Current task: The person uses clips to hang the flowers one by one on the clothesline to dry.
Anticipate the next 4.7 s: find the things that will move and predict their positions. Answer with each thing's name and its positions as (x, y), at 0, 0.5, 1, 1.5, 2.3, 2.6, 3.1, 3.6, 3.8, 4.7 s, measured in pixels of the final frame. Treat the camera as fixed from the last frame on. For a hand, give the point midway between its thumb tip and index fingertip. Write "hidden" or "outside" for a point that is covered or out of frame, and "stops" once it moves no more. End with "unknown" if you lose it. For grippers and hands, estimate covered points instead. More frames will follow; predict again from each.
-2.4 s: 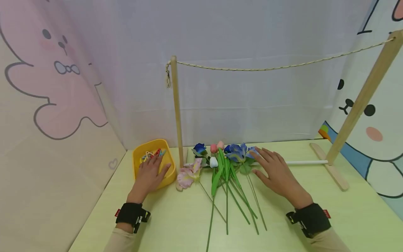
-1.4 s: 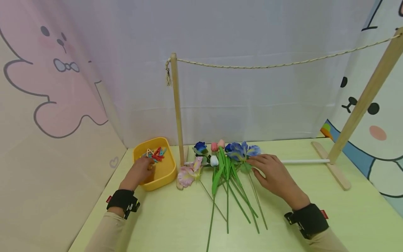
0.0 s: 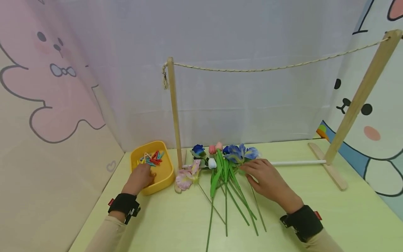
orange clothespin: (153, 174) (159, 161) (194, 176) (213, 189) (225, 183) (228, 182) (229, 182) (230, 183) (231, 182) (235, 168)
pink iris flower: (189, 178) (189, 178) (189, 178) (189, 178) (189, 178) (189, 178) (189, 178) (186, 178) (186, 178) (187, 194)
left hand: (152, 176) (159, 162) (193, 175) (213, 191) (209, 203) (212, 206) (214, 205) (213, 207) (213, 205) (202, 174)
right hand: (242, 172) (235, 173) (224, 174) (219, 189) (230, 183) (232, 183) (234, 183) (234, 182) (235, 181) (239, 167)

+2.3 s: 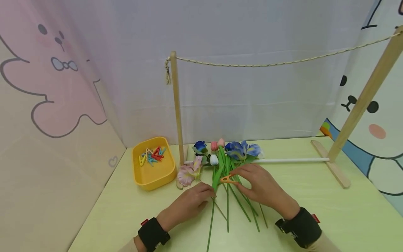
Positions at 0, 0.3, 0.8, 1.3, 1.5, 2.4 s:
orange clothespin: (227, 180) (230, 179) (231, 180) (232, 180) (233, 179) (238, 165)
pink iris flower: (190, 174) (190, 174) (190, 174) (189, 175) (189, 174) (190, 191)
left hand: (211, 199) (214, 203) (215, 202) (214, 204) (214, 202) (204, 171)
right hand: (232, 180) (234, 180) (236, 180) (236, 180) (238, 178) (241, 165)

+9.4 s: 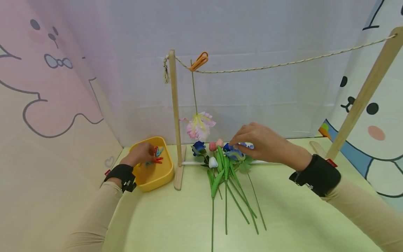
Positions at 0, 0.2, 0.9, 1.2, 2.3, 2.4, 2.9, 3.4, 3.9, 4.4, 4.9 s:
red clothespin: (158, 160) (158, 160) (163, 152) (173, 151) (219, 173) (223, 170) (229, 167) (230, 165) (236, 162) (237, 146) (242, 104)
white tulip: (214, 190) (214, 190) (214, 190) (214, 190) (214, 190) (214, 190) (213, 188) (212, 188) (218, 193) (219, 164) (217, 139)
left hand: (155, 158) (155, 162) (158, 157) (171, 158) (210, 188) (210, 193) (211, 202) (210, 203) (219, 204) (218, 170) (219, 138)
right hand: (233, 149) (234, 152) (237, 156) (233, 159) (223, 173) (226, 170) (231, 167) (233, 167) (238, 162) (242, 146) (249, 103)

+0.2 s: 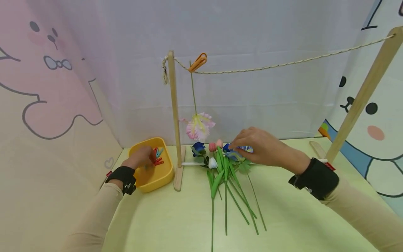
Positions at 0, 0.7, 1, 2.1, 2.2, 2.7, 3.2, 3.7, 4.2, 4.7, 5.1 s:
red clothespin: (159, 162) (163, 152) (172, 152) (218, 173) (222, 171) (228, 167) (230, 166) (236, 162) (236, 146) (241, 104) (240, 69)
white tulip: (213, 191) (213, 191) (213, 191) (213, 191) (213, 191) (212, 189) (212, 189) (217, 194) (218, 165) (216, 139) (216, 132)
left hand: (154, 163) (158, 158) (170, 158) (210, 188) (210, 193) (211, 202) (210, 204) (219, 204) (217, 170) (218, 139) (218, 127)
right hand: (233, 152) (236, 156) (232, 160) (223, 174) (226, 171) (231, 167) (232, 167) (238, 163) (242, 147) (248, 103) (250, 63)

